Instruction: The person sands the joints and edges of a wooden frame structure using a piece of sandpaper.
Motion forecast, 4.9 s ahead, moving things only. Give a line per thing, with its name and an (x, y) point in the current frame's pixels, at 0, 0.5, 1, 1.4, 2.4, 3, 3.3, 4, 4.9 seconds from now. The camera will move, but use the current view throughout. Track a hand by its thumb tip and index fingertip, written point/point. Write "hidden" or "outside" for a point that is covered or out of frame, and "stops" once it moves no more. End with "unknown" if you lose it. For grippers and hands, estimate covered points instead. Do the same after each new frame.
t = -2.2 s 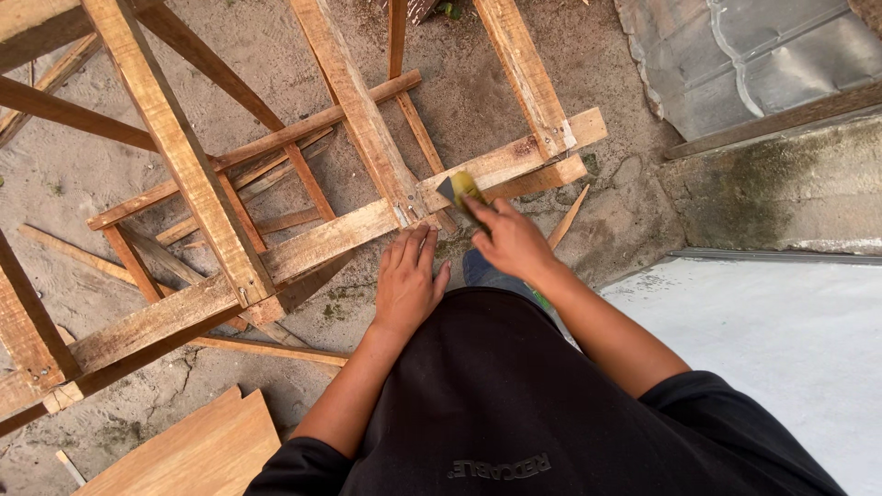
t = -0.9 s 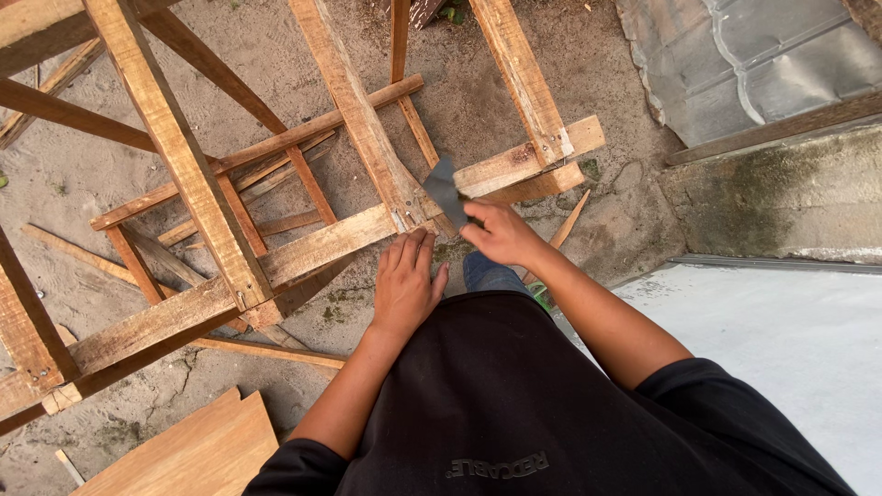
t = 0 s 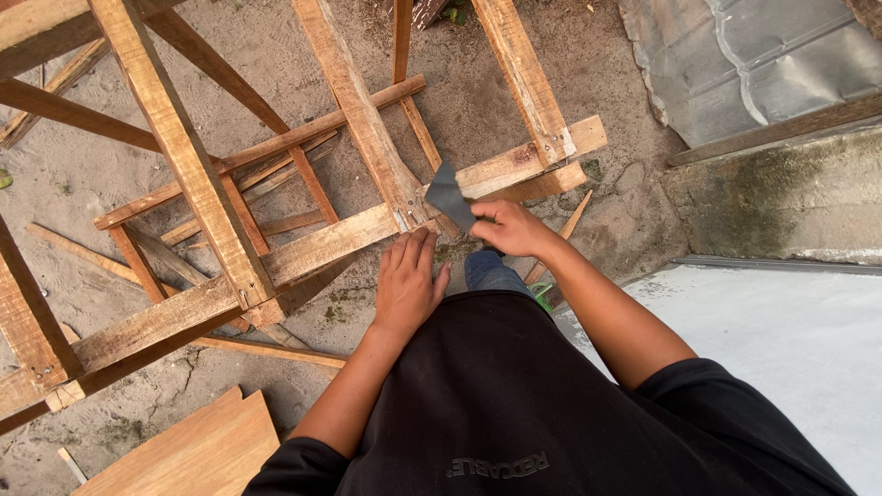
folded gray and yellow sandpaper: (449, 197) (455, 188) (463, 190) (468, 189) (448, 205) (457, 202) (458, 204) (475, 182) (472, 191)
right hand: (467, 229)/(467, 233) (467, 221)/(465, 221) (473, 222)/(474, 228) (475, 229)/(476, 235) (463, 231)/(464, 221) (468, 232)/(476, 233) (475, 233)/(477, 231) (485, 220)/(485, 218) (483, 222)/(484, 223)

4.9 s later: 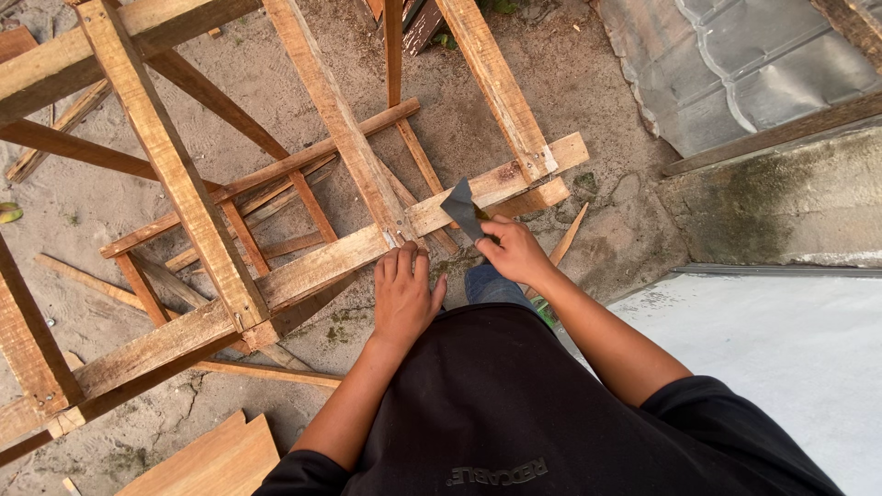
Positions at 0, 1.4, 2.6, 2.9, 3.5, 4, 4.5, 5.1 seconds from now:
folded gray and yellow sandpaper: (462, 208) (445, 185) (370, 212) (370, 206) (357, 186) (364, 196) (359, 199) (354, 184)
left hand: (444, 275)/(422, 250) (446, 294)/(429, 252) (461, 268)/(440, 245) (459, 269)/(441, 247) (456, 262)/(441, 245) stops
right hand: (474, 238)/(474, 239) (460, 217)/(455, 206) (394, 203)/(393, 191) (394, 196)/(394, 182) (380, 188)/(390, 165) (373, 197)/(386, 168) (379, 195)/(383, 175) (389, 180)/(402, 154)

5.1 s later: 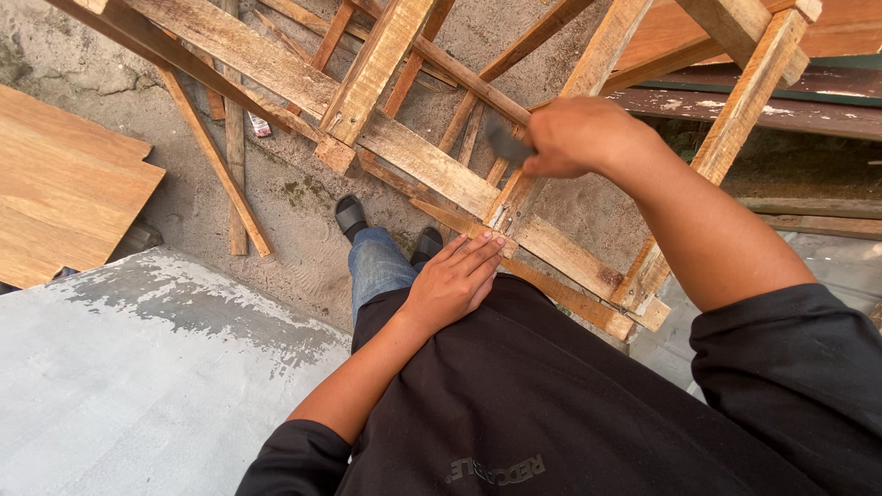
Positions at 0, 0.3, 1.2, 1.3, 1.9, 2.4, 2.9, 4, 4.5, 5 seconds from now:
folded gray and yellow sandpaper: (507, 139) (517, 128) (513, 187) (511, 210) (523, 192) (547, 175) (568, 155) (524, 194) (593, 99) (537, 112)
right hand: (534, 171)/(563, 168) (541, 161)/(565, 152) (530, 214)/(524, 195) (536, 229)/(524, 207) (549, 210)/(539, 191) (558, 198)/(557, 182) (569, 190)/(570, 176) (557, 196)/(541, 177) (578, 147)/(585, 142) (574, 135)/(589, 126)

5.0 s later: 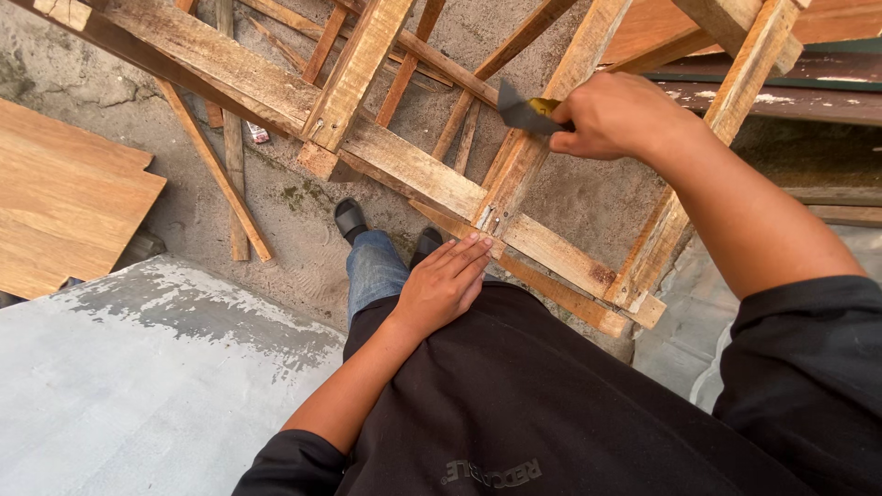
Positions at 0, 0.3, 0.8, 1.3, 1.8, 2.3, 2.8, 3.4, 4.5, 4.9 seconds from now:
folded gray and yellow sandpaper: (525, 110) (511, 128) (527, 84) (526, 112) (557, 91) (512, 169) (542, 132) (544, 118) (540, 125) (534, 147)
left hand: (480, 277)/(490, 253) (484, 277)/(493, 253) (485, 278)/(493, 256) (482, 275)/(491, 255) (476, 273)/(486, 256) (467, 271)/(476, 257) (464, 268)/(471, 257) (464, 265)/(468, 253) stops
right hand: (562, 132)/(578, 122) (552, 132)/(559, 110) (546, 122)/(561, 92) (568, 127)/(581, 105) (571, 141)/(578, 126) (547, 194)/(535, 174) (547, 172)/(549, 160) (547, 158)/(551, 149) (552, 168)/(547, 149) (534, 191)/(540, 183)

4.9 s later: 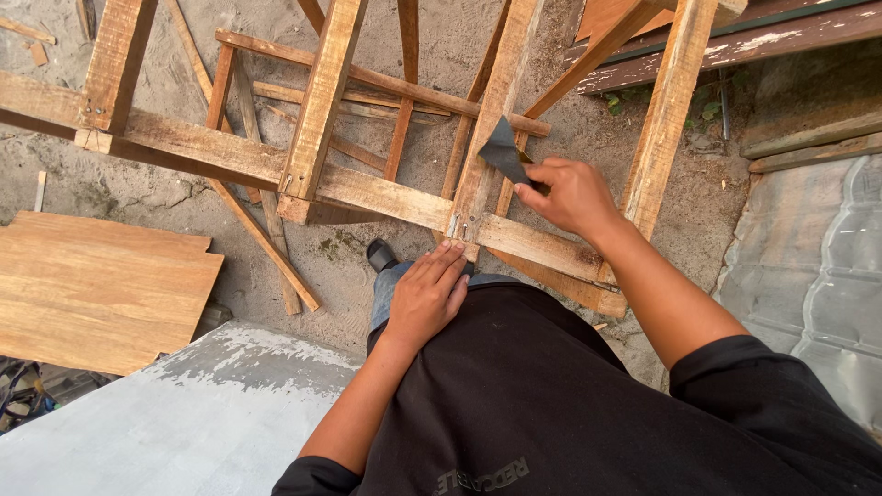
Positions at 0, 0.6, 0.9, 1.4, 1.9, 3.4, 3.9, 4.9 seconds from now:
folded gray and yellow sandpaper: (506, 152) (529, 130) (530, 126) (484, 159) (516, 125) (539, 62) (502, 112) (505, 136)
right hand: (515, 192)/(522, 183) (531, 179)/(539, 172) (533, 169)/(540, 168) (505, 188)/(509, 181) (518, 169)/(525, 167) (545, 108)/(548, 107) (517, 152)/(522, 145) (508, 181)/(516, 177)

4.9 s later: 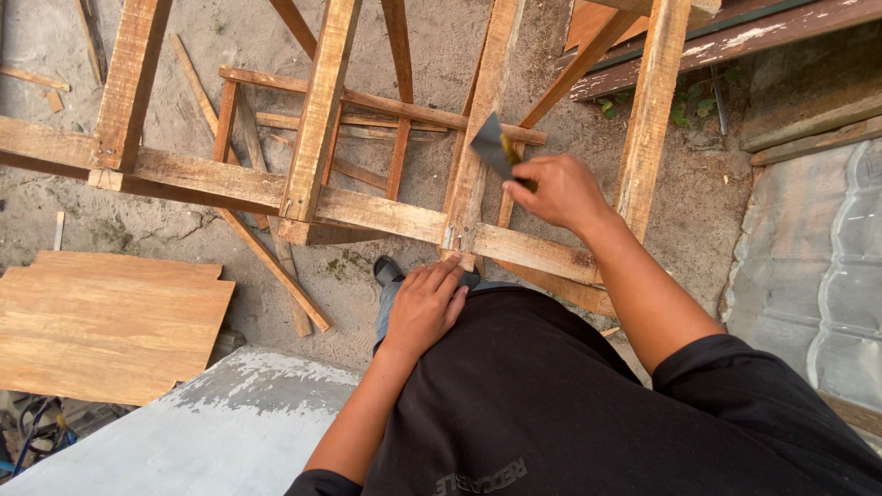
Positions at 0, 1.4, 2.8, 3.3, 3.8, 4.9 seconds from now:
folded gray and yellow sandpaper: (496, 147) (499, 180) (490, 220) (509, 178) (476, 222) (475, 181)
right hand: (503, 191)/(510, 186) (519, 213)/(521, 204) (517, 248)/(519, 236) (517, 220)/(526, 214) (502, 244)/(506, 239) (496, 217)/(502, 215)

